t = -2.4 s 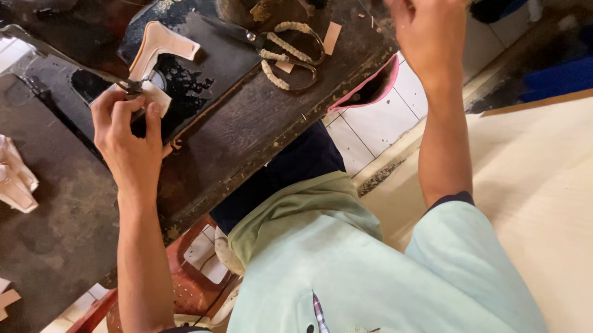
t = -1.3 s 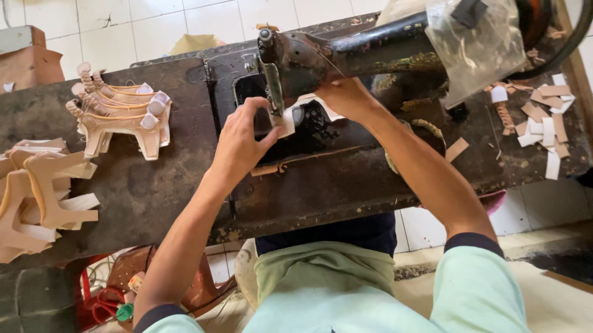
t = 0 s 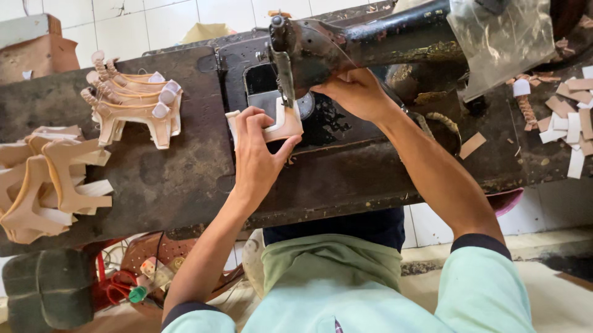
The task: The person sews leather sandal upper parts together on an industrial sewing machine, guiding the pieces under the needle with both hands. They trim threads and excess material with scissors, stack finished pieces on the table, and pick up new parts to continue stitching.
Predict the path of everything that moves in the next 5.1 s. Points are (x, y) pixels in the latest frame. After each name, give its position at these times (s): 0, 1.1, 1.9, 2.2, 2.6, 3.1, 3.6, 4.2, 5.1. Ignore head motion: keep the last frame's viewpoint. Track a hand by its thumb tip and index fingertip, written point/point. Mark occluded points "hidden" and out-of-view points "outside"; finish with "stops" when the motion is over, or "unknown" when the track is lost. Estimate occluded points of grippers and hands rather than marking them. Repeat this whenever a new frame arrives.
beige leather sandal upper: (273, 130) (266, 114) (244, 88) (245, 82) (247, 79) (247, 113) stops
braided leather strap: hidden hidden hidden hidden hidden hidden hidden (524, 81) (555, 48)
left hand: (296, 137)/(268, 120) (294, 119)/(273, 106) (269, 101)/(259, 86) (227, 80)/(218, 63) (226, 76)/(221, 62) (235, 142)/(194, 114) (215, 156)/(211, 147) (220, 152)/(220, 148) (222, 151)/(221, 146)
right hand: (324, 87)/(316, 84) (317, 95)/(318, 85) (558, 7)/outside unknown

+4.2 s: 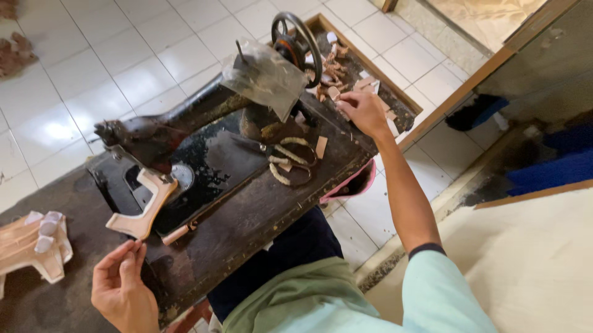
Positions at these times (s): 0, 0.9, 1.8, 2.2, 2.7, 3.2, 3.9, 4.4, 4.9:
braided leather strap: (335, 96) (335, 72) (219, 198) (154, 193) (153, 188) (153, 187) (144, 184) (161, 181) (206, 206)
scissors with wrapped handles: (272, 152) (272, 152) (264, 157) (270, 198) (227, 218) (232, 218) (244, 216) (256, 168) (254, 160)
left hand: (126, 253)/(125, 249) (129, 251)/(127, 247) (228, 201)/(229, 188) (167, 195)/(171, 194) (162, 187)/(170, 190) (161, 187)/(168, 191) (156, 189)/(162, 183) (173, 196)/(174, 183) (211, 212)/(218, 194)
right hand: (340, 104)/(341, 100) (340, 61)/(333, 64) (265, 176)/(268, 160) (265, 217)/(264, 199) (221, 236)/(217, 231) (225, 231)/(222, 233) (235, 233)/(244, 226) (257, 188)/(263, 164) (216, 203)/(207, 194)

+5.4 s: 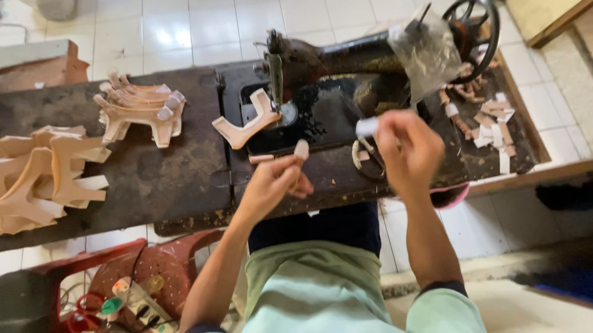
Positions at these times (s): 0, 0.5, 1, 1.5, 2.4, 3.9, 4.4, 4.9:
beige leather sandal upper: (248, 129) (248, 129) (248, 129) (259, 109) (259, 109) (259, 107) stops
braided leather strap: (300, 157) (297, 148) (297, 135) (298, 123) (288, 117) (296, 111) (292, 114) (287, 107)
left hand: (298, 168)/(310, 166) (305, 160)/(298, 144) (301, 174)/(302, 163) (275, 135)/(276, 118) (273, 137)/(273, 121) (267, 143)/(275, 113) (269, 148)/(275, 115) (273, 156)/(275, 111)
right hand: (394, 123)/(391, 124) (429, 273)/(441, 324) (320, 195)/(320, 176) (307, 121)/(304, 120) (292, 113)/(296, 112) (305, 84)/(301, 80) (305, 113)/(308, 114) (297, 110)/(296, 103)

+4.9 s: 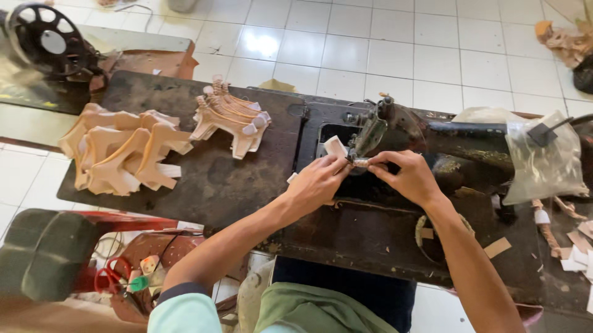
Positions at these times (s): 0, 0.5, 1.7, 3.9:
beige leather sandal upper: (334, 150) (335, 148) (334, 150) (361, 193)
left hand: (331, 203)/(349, 164) (334, 187)/(348, 162) (334, 184)/(348, 164) (340, 182)/(350, 171)
right hand: (371, 169)/(372, 162) (372, 169)/(373, 161) (369, 171)/(373, 167) (562, 206)/(568, 207)

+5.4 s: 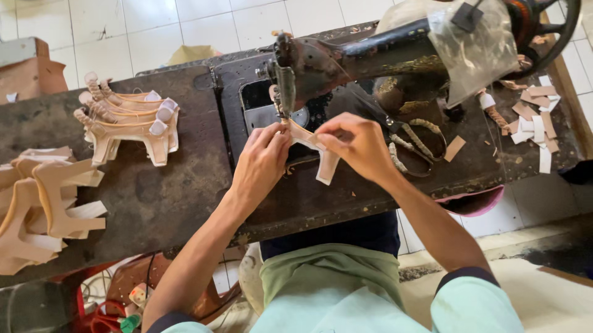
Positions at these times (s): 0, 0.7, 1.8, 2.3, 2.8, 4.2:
left hand: (287, 144)/(288, 135) (286, 148)/(285, 140) (284, 152)/(285, 141) (280, 150)/(286, 123) (284, 156)/(288, 124) (285, 166)/(285, 127)
right hand: (322, 136)/(321, 131) (293, 123)/(308, 118) (290, 122)/(314, 125) (296, 123)/(312, 123) unknown

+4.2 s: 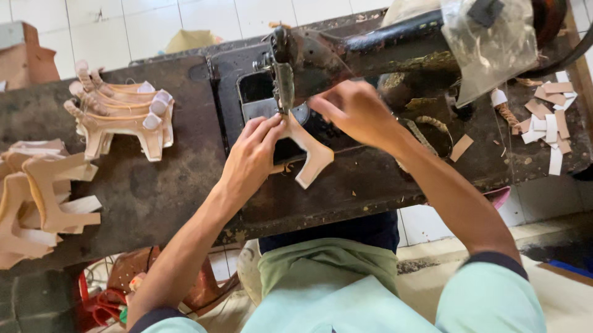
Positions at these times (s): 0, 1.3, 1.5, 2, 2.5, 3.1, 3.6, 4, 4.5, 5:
beige leather sandal upper: (303, 140) (305, 124) (307, 123) (298, 120) (295, 120) (296, 119) (297, 117) (298, 116) (300, 112) (258, 83)
braided leather strap: hidden (270, 82) (269, 80) (259, 120) (265, 115) hidden hidden hidden hidden (287, 142)
left hand: (283, 162)/(284, 122) (275, 132)/(284, 118) (278, 128)/(281, 119) (298, 136)/(290, 133) (277, 118)/(270, 106) (276, 117)/(270, 110) (272, 113)/(268, 111) (271, 113)/(267, 110) (279, 122)/(271, 117) (294, 130)/(274, 103)

